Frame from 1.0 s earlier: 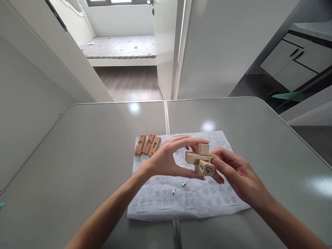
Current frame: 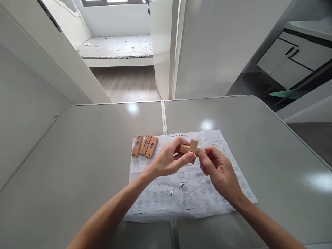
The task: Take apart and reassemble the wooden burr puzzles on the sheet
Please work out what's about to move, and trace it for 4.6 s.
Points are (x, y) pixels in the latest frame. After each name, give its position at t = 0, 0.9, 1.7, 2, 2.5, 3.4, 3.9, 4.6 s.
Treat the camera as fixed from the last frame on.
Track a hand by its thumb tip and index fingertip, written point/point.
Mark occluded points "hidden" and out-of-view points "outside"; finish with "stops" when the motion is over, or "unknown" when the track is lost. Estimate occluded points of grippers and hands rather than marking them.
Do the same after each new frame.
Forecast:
light wooden notched bar: (192, 150) (185, 153) (187, 148) (194, 142) (201, 139) (193, 143) (191, 145) (193, 142)
light wooden notched bar: (192, 158) (182, 159) (183, 155) (186, 149) (185, 149) (184, 151) (180, 155) (182, 159)
pale wooden notched bar: (194, 145) (187, 148) (187, 145) (188, 144) (188, 143) (184, 143) (184, 148) (185, 151)
left hand: (196, 155)/(189, 152) (188, 150)/(187, 145) (181, 141)/(188, 144) (182, 143)/(185, 142) (190, 155)/(189, 138) (180, 140)/(183, 140) (180, 140)/(182, 144) (186, 147)/(185, 147)
right hand: (199, 151)/(199, 162) (185, 155)/(187, 165) (188, 152)/(194, 165) (198, 144)/(198, 160) (204, 142)/(198, 155) (193, 147)/(191, 143) (192, 148)/(191, 144) (187, 155)/(186, 153)

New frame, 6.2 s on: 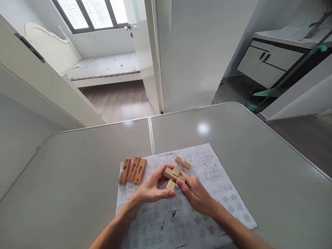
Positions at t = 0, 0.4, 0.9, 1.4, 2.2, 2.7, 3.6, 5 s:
light wooden notched bar: (172, 182) (170, 185) (168, 187) (169, 191) (170, 182) (169, 185) stops
left hand: (174, 196)/(178, 173) (171, 205)/(177, 176) (169, 207)/(180, 176) (174, 217)/(179, 176) (176, 194)/(180, 170) (173, 203)/(178, 171) (173, 203)/(179, 172) (169, 198)/(179, 171)
right hand: (177, 180)/(178, 189) (177, 182)/(175, 197) (173, 188)/(178, 200) (174, 190)/(178, 204) (176, 178)/(171, 186) (173, 181)/(172, 191) (175, 180)/(177, 197) (179, 175)/(177, 197)

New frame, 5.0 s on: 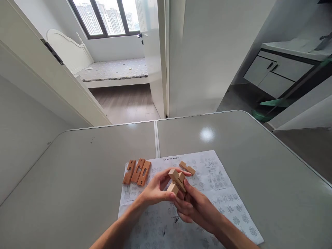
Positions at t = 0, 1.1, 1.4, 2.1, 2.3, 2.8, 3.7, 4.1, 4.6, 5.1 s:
light wooden notched bar: (188, 168) (188, 168) (188, 168) (188, 168) (188, 168) (188, 168) (188, 168) (188, 168) (188, 168) (181, 175)
light wooden notched bar: (174, 187) (174, 188) (174, 186) (174, 187) (173, 186) (174, 190) (176, 187) (177, 183) (174, 173) (176, 175)
pale wooden notched bar: (177, 180) (178, 179) (177, 177) (178, 179) (178, 179) (178, 180) (178, 178) (179, 176) (190, 164) (191, 164)
left hand: (175, 201)/(185, 174) (182, 206)/(185, 174) (176, 199)/(185, 174) (176, 197)/(185, 175) (176, 200)/(185, 174) (177, 208)/(185, 176) (184, 201)/(182, 172) (187, 195)/(180, 169) (184, 181)/(175, 162) (184, 183)/(177, 166)
right hand: (184, 179)/(182, 201) (180, 186)/(182, 200) (181, 183)/(178, 196) (185, 179)/(186, 198) (184, 179)/(182, 198) (183, 188)/(181, 200) (182, 187)/(183, 195) (184, 185)/(181, 184) (191, 170)/(188, 168) (191, 170)/(190, 173)

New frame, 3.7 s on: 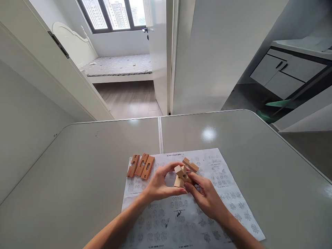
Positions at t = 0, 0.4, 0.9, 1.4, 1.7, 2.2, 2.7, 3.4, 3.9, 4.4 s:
light wooden notched bar: (190, 165) (190, 165) (190, 165) (184, 170) (185, 171) (184, 169) (182, 168) (177, 171) (174, 173) (170, 171)
light wooden notched bar: (179, 181) (180, 178) (178, 168) (179, 170) (179, 172) (179, 170) (177, 169) (174, 173) hidden hidden
pale wooden notched bar: (182, 173) (183, 171) (194, 160) (194, 160) (191, 162) (189, 166) (186, 167) (180, 170) (175, 167) (171, 157)
left hand: (187, 195)/(185, 167) (190, 189)/(183, 164) (187, 177)/(178, 158) (187, 179)/(180, 161) (188, 182)/(180, 163) (184, 178)/(180, 163) (182, 176)/(179, 159) (180, 172)/(181, 162) (175, 173)/(180, 166) (166, 170)/(176, 161)
right hand: (185, 182)/(185, 189) (186, 180)/(184, 179) (194, 166)/(191, 164) (195, 166)/(193, 169) (195, 168)/(193, 165) (190, 172)/(190, 168) (190, 176)/(185, 167) (187, 182)/(180, 166) (188, 179)/(181, 167) (189, 179)/(181, 168)

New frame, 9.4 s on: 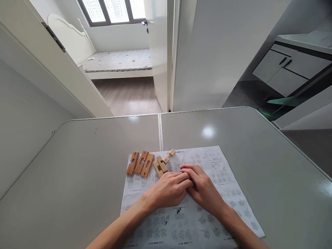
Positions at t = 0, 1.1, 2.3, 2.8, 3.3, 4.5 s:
set of three reddish-brown slotted wooden pieces: (141, 163) (141, 163) (141, 163) (141, 163) (141, 163) (149, 189)
left hand: (185, 185)/(189, 189) (184, 185)/(189, 190) (183, 184)/(189, 191) (177, 180)/(190, 182) (149, 157)/(144, 146) (145, 192)/(145, 174)

